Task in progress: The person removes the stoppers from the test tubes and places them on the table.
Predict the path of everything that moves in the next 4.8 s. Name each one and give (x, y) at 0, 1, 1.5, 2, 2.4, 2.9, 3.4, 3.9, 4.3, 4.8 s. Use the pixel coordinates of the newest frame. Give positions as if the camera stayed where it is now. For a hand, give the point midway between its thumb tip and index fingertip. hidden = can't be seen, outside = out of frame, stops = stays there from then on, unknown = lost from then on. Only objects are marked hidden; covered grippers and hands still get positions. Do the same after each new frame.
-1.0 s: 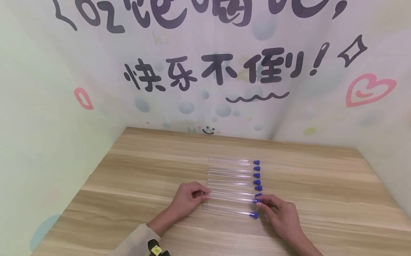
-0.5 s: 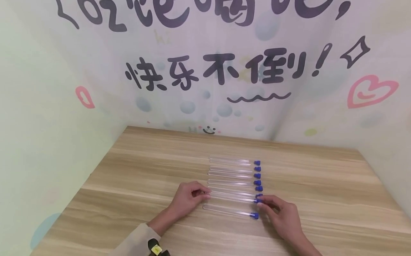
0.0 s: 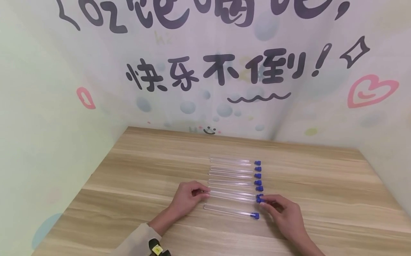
left hand: (210, 194) (211, 195) (211, 196) (211, 195) (211, 194) (210, 198) (212, 207) (212, 209) (213, 209) (214, 214)
right hand: (260, 202) (262, 204) (262, 203) (263, 201) (258, 207) (255, 212) (255, 218) (255, 217) (257, 213) (258, 211)

